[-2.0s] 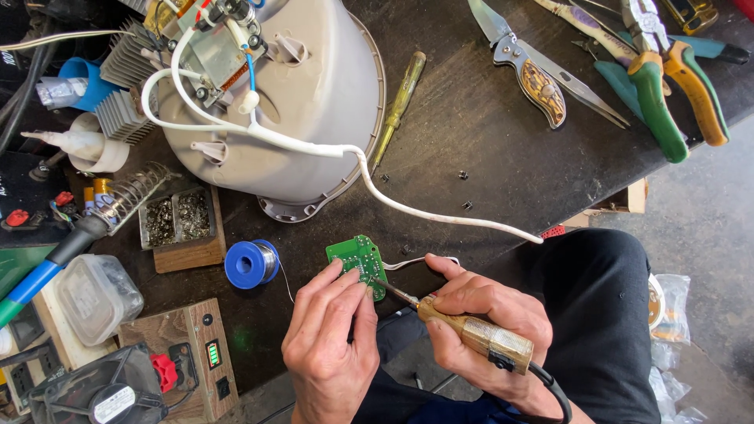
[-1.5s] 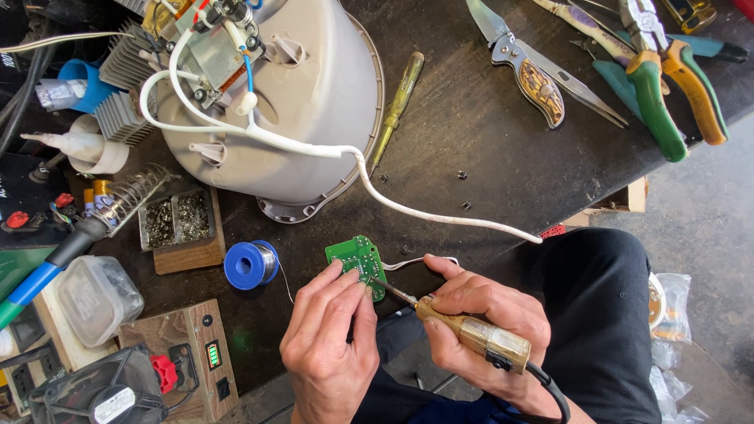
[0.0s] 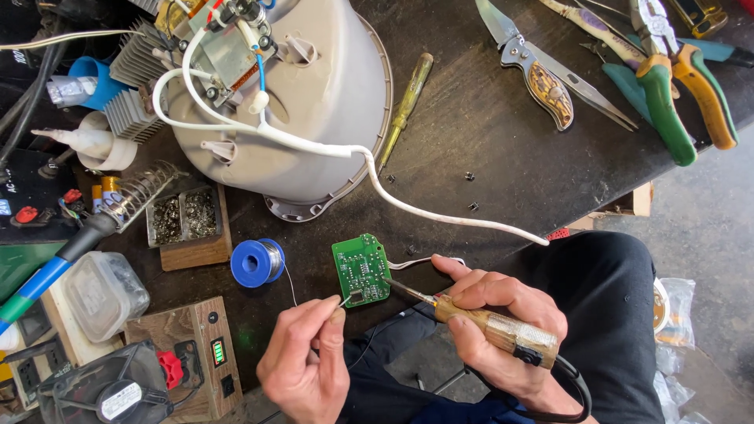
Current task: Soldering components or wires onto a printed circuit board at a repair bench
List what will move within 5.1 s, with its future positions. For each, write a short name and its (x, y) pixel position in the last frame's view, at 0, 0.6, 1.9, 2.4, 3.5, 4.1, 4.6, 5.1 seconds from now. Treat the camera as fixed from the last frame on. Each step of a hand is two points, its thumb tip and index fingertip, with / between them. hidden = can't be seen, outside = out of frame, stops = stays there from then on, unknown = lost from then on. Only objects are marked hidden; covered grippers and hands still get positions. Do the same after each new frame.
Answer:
left hand: (338, 313)/(338, 302) (351, 311)/(346, 305) (363, 295)/(363, 295) (363, 295)/(363, 295) (365, 291)/(365, 293) (365, 292)/(363, 294) (371, 292)/(370, 289) (373, 290)/(372, 288)
right hand: (452, 311)/(458, 311) (440, 315)/(448, 310) (433, 313)/(442, 310) (430, 318)/(440, 311) (430, 318)/(443, 314) (440, 313)/(447, 308) (449, 308)/(460, 309) (440, 312)/(450, 307)

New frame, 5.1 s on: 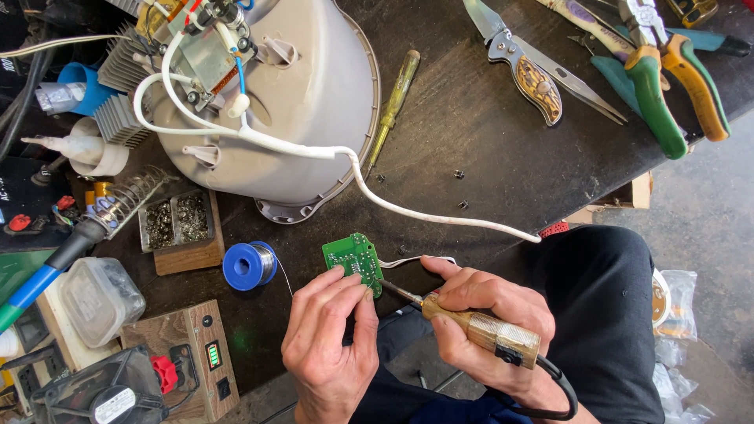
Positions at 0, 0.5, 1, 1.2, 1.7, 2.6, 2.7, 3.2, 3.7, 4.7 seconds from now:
wooden-handled soldering iron: (472, 326) (472, 326) (473, 327) (473, 327) (477, 324) (476, 324) (472, 326) (475, 327) (475, 326) (488, 321)
left hand: (365, 290)/(365, 288) (367, 291)/(365, 288) (366, 290)/(367, 287) (366, 291)/(366, 288) (365, 288)/(366, 288) (353, 306)/(356, 305) (354, 306)/(356, 304) (363, 301)/(363, 299) stops
right hand: (431, 312)/(442, 306) (431, 311)/(442, 306) (431, 310)/(442, 308) (429, 309)/(442, 308) (439, 307)/(448, 306) (446, 314)/(453, 312) (442, 318)/(449, 315) (439, 312)/(444, 313) (440, 316)/(445, 312) (457, 314)/(458, 308)

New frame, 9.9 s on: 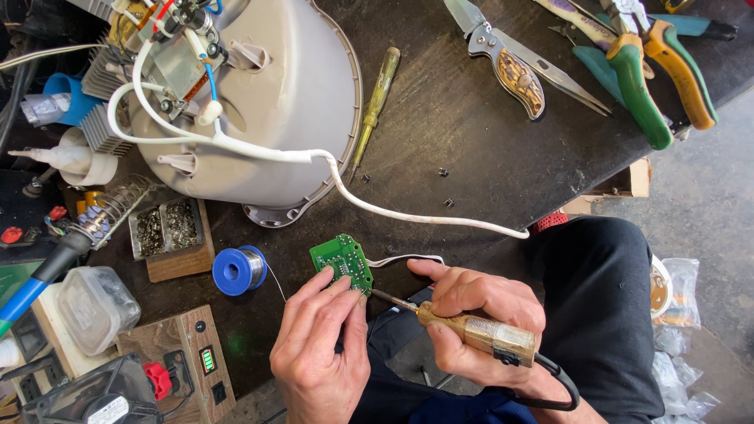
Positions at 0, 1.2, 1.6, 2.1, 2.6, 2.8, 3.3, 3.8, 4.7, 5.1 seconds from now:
strand of solder wire: (282, 292) (276, 308) (288, 306) (285, 307) (285, 298) stops
left hand: (359, 294)/(361, 293) (324, 340)/(321, 332) (318, 364)/(319, 355) (331, 343)/(323, 334) (350, 311)/(350, 311) (349, 308)/(348, 309) stops
right hand: (427, 317)/(441, 317) (444, 316)/(449, 312) (443, 315)/(449, 312) (443, 315)/(448, 314) (435, 316)/(442, 315) (434, 314)/(441, 314) (431, 312)/(438, 315) (425, 312)/(435, 315) (424, 317)/(436, 318) (441, 319)/(446, 315)

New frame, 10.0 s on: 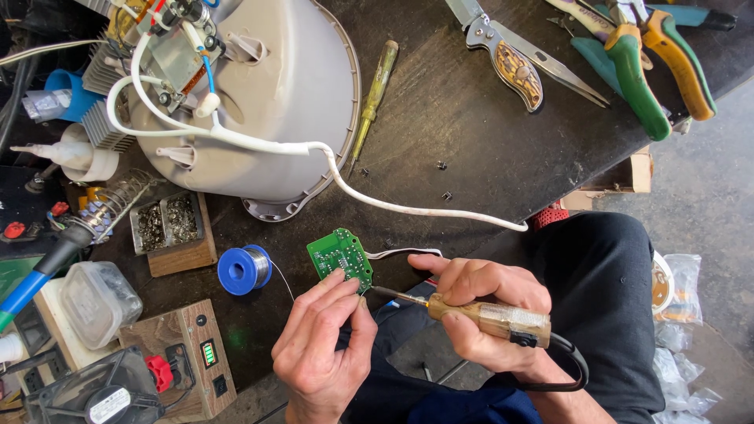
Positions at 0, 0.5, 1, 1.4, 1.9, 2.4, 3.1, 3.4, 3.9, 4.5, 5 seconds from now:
wooden-handled soldering iron: (479, 316) (472, 318) (468, 321) (466, 323) (464, 325) (464, 323) (464, 324) (477, 316) (470, 320) (465, 324) (478, 313)
right hand: (445, 313)/(450, 308) (436, 309)/(447, 308) (429, 311)/(441, 310) (428, 314)/(439, 311) (426, 316)/(436, 312) (425, 316)/(437, 313) (425, 314)/(438, 313) (441, 314)/(447, 305) (431, 310)/(443, 308) (426, 315)/(438, 312) (446, 313)/(451, 308)

